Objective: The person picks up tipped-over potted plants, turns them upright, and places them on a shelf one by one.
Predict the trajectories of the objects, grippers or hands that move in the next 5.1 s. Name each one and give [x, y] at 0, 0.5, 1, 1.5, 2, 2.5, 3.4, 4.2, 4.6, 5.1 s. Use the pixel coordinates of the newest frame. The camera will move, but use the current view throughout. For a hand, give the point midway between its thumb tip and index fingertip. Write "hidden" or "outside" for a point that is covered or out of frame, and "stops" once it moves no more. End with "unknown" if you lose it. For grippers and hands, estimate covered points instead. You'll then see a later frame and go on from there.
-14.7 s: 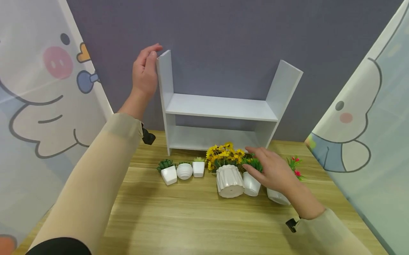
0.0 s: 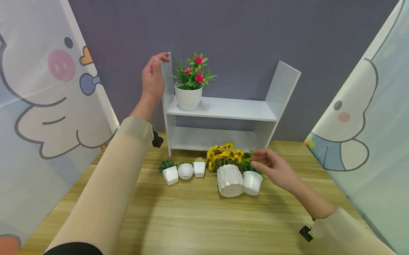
leafy yellow flowers in small white pot: [253, 174] [253, 174] [253, 174] [253, 174] [256, 172] [257, 173] [264, 173] [263, 175] [264, 174] [262, 170]
right hand: [255, 160] [264, 179] [264, 191] [262, 186] [256, 188] [257, 187] [267, 186] [265, 186] [264, 183] [263, 179]

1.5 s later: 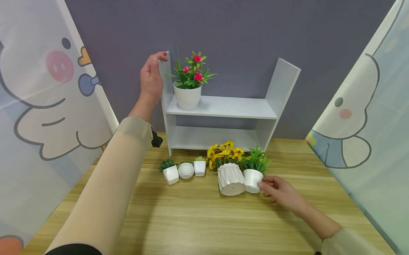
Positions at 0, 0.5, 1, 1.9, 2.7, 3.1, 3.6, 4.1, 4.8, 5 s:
leafy yellow flowers in small white pot: [254, 172] [254, 172] [255, 172] [263, 172] [262, 174] [262, 173] [261, 169] stops
right hand: [263, 185] [257, 187] [258, 186] [267, 185] [266, 184] [265, 182] [263, 178] stops

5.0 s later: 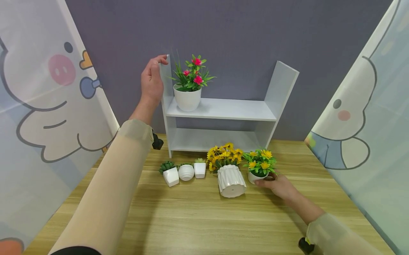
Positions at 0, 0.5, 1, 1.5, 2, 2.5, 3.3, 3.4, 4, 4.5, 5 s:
leafy yellow flowers in small white pot: [259, 170] [259, 169] [260, 153] [256, 135] [248, 116] [241, 103] [232, 94] [231, 94] [226, 94] stops
right hand: [262, 177] [263, 175] [262, 162] [258, 143] [252, 123] [243, 110] [233, 104] [233, 102] [229, 101] [227, 103] [226, 104]

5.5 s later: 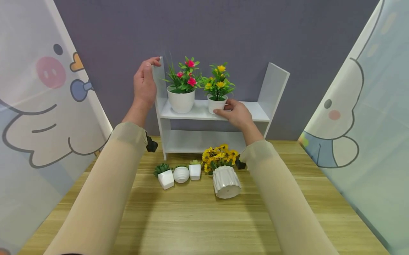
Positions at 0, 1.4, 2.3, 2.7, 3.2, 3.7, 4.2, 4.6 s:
right hand: [220, 105] [237, 121] [246, 179] [242, 186] [234, 185] [232, 184] stops

